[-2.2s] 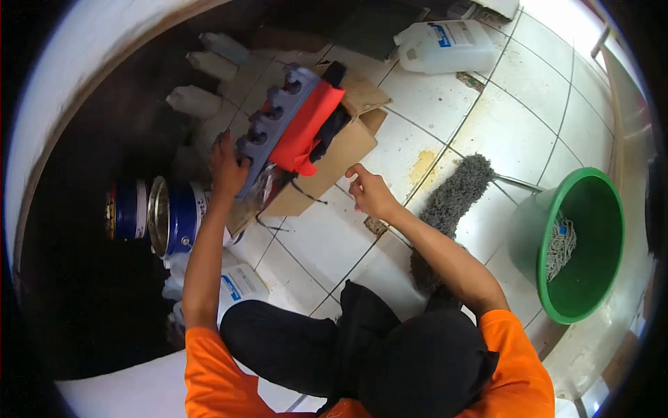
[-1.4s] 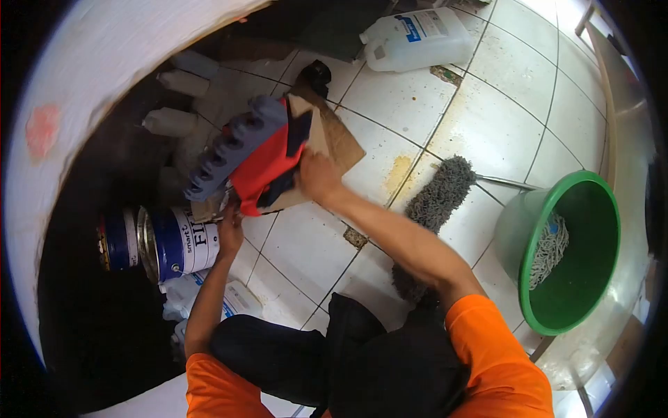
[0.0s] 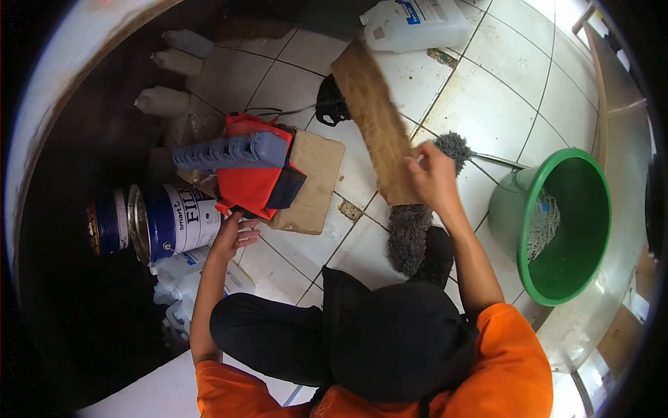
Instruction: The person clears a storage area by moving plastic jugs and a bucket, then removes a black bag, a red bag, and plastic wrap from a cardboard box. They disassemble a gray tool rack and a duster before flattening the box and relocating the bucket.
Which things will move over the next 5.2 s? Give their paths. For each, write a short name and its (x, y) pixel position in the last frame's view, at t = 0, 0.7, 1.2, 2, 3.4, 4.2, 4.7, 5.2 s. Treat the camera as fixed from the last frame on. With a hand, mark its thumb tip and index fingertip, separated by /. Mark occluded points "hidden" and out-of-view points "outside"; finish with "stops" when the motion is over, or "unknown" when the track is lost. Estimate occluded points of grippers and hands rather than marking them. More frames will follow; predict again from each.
cardboard box with red bag inside: (273, 178) (277, 172) (277, 172) (277, 172) (267, 169) (260, 180) (270, 167) (265, 166)
flat cardboard strip: (376, 123) (427, 144) (420, 139) (470, 149) hidden hidden hidden hidden
black plastic bag: (332, 100) (342, 87) (429, 118) (469, 127) hidden hidden hidden hidden
gray duster with metal handle: (413, 214) (413, 214) (413, 214) (413, 214) (413, 214) (413, 214) (413, 214) (422, 189)
left hand: (237, 207)/(245, 211) (349, 96)/(341, 89) (409, 146)/(409, 129) (239, 233)/(237, 239) (234, 185)/(242, 178) (232, 202)/(236, 180) (245, 194)/(247, 180) (244, 188)/(261, 188)
right hand: (411, 158)/(416, 158) (433, 187)/(433, 190) (428, 183)/(427, 182) (464, 193)/(463, 194) unknown

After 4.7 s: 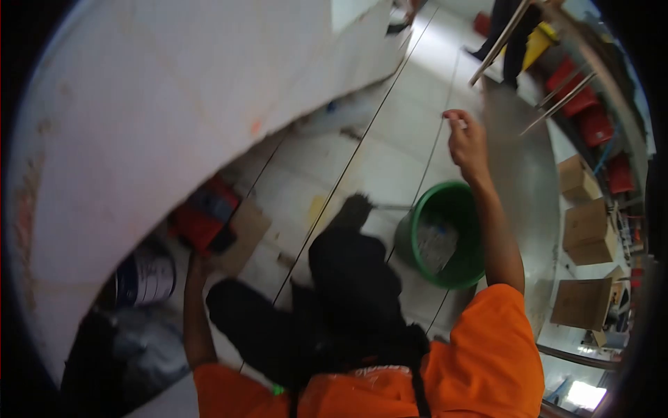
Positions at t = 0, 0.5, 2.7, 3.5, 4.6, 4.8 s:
gray duster with metal handle: (353, 213) (339, 235) (250, 294) (245, 279) stops
white plastic jug with blue label: (334, 115) (334, 115) (336, 113) (175, 363) (173, 329) (173, 331)
left hand: (203, 250)/(202, 240) (203, 244)/(214, 246) (259, 281)/(260, 278) (207, 333)/(204, 326) (201, 320)/(189, 308) (199, 326)/(186, 313)
right hand: (450, 115)/(444, 117) (361, 205)/(362, 199) (307, 137)/(310, 138) (138, 321)/(139, 295) (177, 324)/(179, 309) (178, 331)/(179, 314)

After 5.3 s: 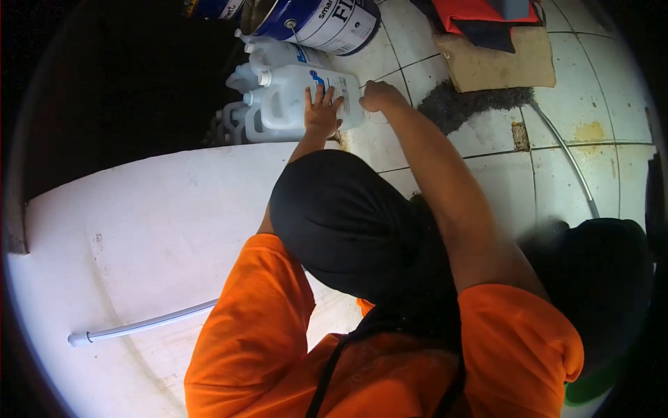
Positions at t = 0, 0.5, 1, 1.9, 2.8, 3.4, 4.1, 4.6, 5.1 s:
cardboard box with red bag inside: (491, 37) (491, 37) (491, 37) (491, 37) (479, 15) (488, 25) (521, 0) outside (545, 22)
gray duster with metal handle: (464, 104) (464, 104) (464, 104) (464, 104) (464, 104) (458, 104) (493, 99) (528, 106) (528, 106)
white plastic jug with blue label: (311, 96) (305, 104) (306, 108) (355, 95) stops
left hand: (341, 118)/(342, 94) (323, 116)/(329, 102) (324, 101)/(318, 95) (327, 57)/(322, 39) (427, 5)/(424, 15) (445, 20)/(449, 34) outside outside/(502, 2) outside
right hand: (368, 97)/(370, 89) (391, 93)/(389, 90) (400, 97)/(398, 98) (398, 111)/(396, 112) (530, 88)/(522, 78) (566, 156)/(570, 151) (541, 94)/(550, 91) (587, 26)/(579, 23) (548, 76)/(529, 79)

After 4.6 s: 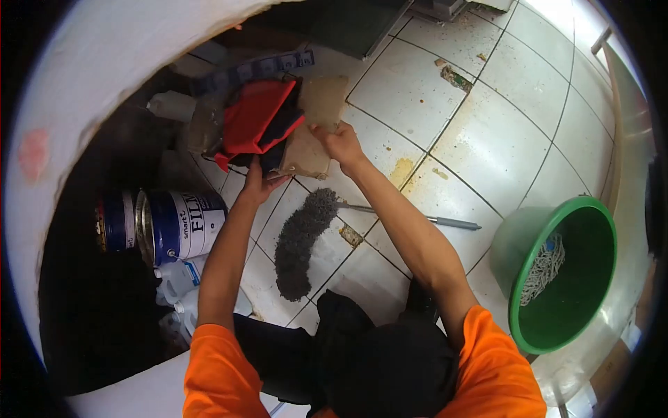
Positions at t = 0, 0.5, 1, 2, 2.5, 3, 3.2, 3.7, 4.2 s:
cardboard box with red bag inside: (282, 127) (285, 161) (292, 163) (280, 167) (277, 121) (312, 64) (306, 72) (306, 81) (306, 81)
gray tool rack: (254, 71) (254, 71) (291, 59) (257, 49) stops
gray duster with metal handle: (300, 238) (300, 238) (300, 238) (300, 238) (300, 238) (300, 238) (300, 238) (309, 241) (258, 226)
left hand: (258, 144)/(273, 150) (212, 190)/(204, 188) (264, 66)/(250, 63) (210, 168)/(226, 177) (228, 128)/(257, 125) (273, 73)/(276, 77) (263, 83)/(267, 86) (305, 202)/(299, 198) (268, 218)/(272, 200)
right hand: (311, 122)/(311, 121) (309, 202)/(306, 211) (311, 203)/(308, 208) (302, 201)/(302, 212) (281, 123)/(283, 136) (341, 42)/(338, 53) (340, 66)/(339, 78) (394, 208)/(398, 203) (367, 254)/(372, 244)

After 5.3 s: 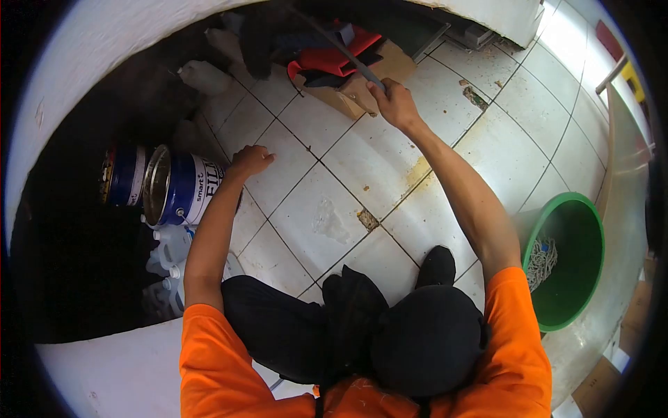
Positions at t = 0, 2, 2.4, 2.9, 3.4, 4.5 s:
gray duster with metal handle: (259, 37) (309, 37) stops
green bucket with mop head inside: (561, 261) (561, 261) (561, 261) (561, 261) (561, 261) (596, 255)
clear plastic wrap scrap: (332, 219) (332, 219) (332, 219) (337, 194) (316, 176) (309, 175)
left hand: (275, 153)/(264, 158) (375, 155)/(375, 160) (332, 224)/(329, 197) (337, 186)/(341, 173) (318, 164)/(317, 153) (319, 166)/(313, 151)
right hand: (368, 81)/(379, 90) (397, 164)/(377, 162) (395, 187)/(390, 187) (408, 210)/(410, 206) (578, 313)/(587, 323) (583, 332)/(580, 317)

